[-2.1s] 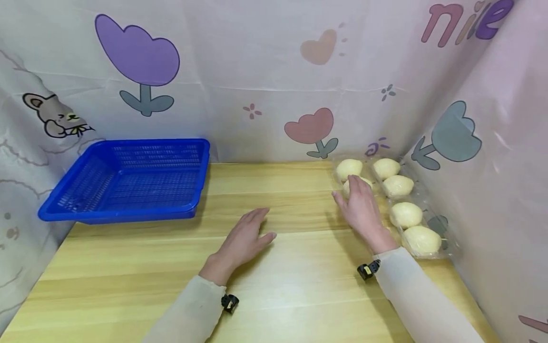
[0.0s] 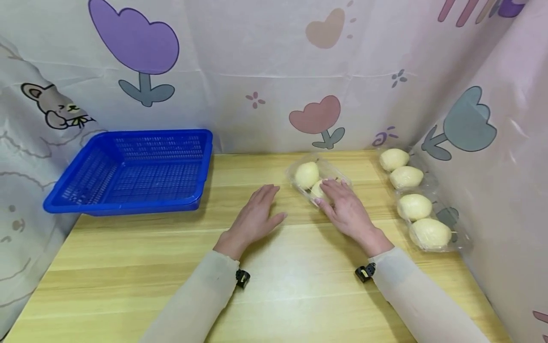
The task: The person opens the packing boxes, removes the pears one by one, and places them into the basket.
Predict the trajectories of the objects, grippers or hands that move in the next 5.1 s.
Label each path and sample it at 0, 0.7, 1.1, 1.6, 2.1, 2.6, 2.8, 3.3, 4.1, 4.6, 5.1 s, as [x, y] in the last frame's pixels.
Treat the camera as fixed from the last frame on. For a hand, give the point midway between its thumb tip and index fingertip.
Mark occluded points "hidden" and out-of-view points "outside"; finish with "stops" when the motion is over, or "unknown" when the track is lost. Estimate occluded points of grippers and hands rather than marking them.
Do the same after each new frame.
clear plastic clamshell box: [317, 182] [296, 195] [290, 194] [280, 200] [274, 205] [274, 205] [274, 205] [273, 206] [266, 207] stops
yellow pear: [307, 175] [283, 189] [277, 193] [269, 202] [263, 207] [263, 207] [262, 207] [259, 208] [252, 208] stops
left hand: [276, 201] [269, 194] [265, 205] [261, 220] [256, 224] [256, 223] [257, 220] [248, 215] [275, 236] [275, 235] [274, 231]
right hand: [315, 193] [297, 206] [292, 202] [282, 212] [275, 220] [276, 220] [276, 219] [275, 218] [273, 218] [280, 207] [295, 191]

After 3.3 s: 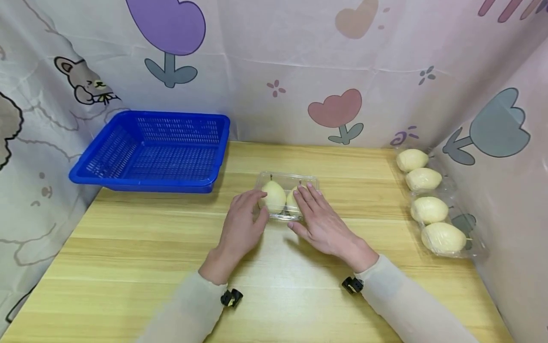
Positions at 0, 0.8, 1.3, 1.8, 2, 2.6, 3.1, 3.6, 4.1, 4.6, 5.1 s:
clear plastic clamshell box: [287, 196] [280, 197] stops
yellow pear: [273, 197] [266, 197] stops
left hand: [261, 203] [286, 227] [286, 225] [284, 221] [284, 221] [281, 221] [282, 222] [284, 222] stops
right hand: [287, 208] [285, 208] [293, 198] [309, 184] [309, 184] [313, 186] [308, 198] [305, 199] [303, 201] stops

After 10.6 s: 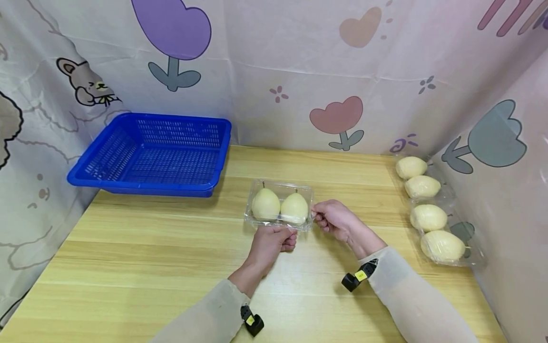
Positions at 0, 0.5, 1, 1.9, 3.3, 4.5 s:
right hand: [309, 214] [307, 211] [306, 212] [308, 204] [315, 183] [322, 173]

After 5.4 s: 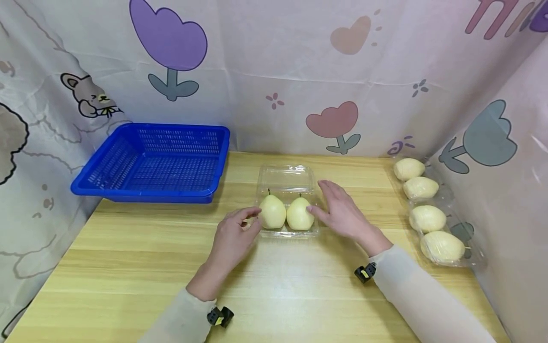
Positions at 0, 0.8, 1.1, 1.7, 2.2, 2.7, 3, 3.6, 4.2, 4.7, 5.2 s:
yellow pear: [272, 212] [272, 212] [272, 212] [271, 213] [272, 213] [274, 210] [273, 209] [274, 209] [273, 206] [267, 198] [190, 159]
left hand: [256, 217] [255, 221] [259, 209] [266, 203] [268, 209] [269, 210] [267, 209] [267, 211] [269, 209] [264, 200] [186, 160]
right hand: [310, 194] [301, 211] stops

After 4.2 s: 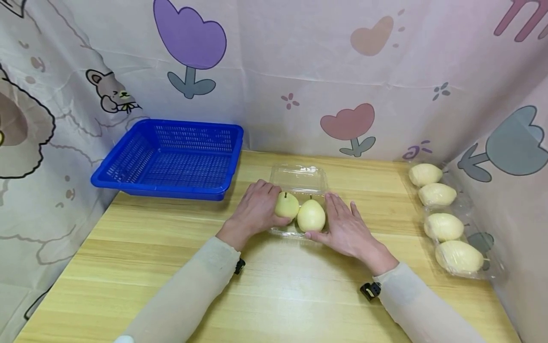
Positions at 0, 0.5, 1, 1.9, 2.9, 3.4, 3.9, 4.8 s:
yellow pear: [286, 206] [282, 196] [209, 155] [151, 166] [145, 173] [145, 174] [144, 176] [153, 177]
left hand: [279, 209] [276, 199] [201, 157] [138, 165] [132, 174] [131, 177] [128, 177] [138, 173]

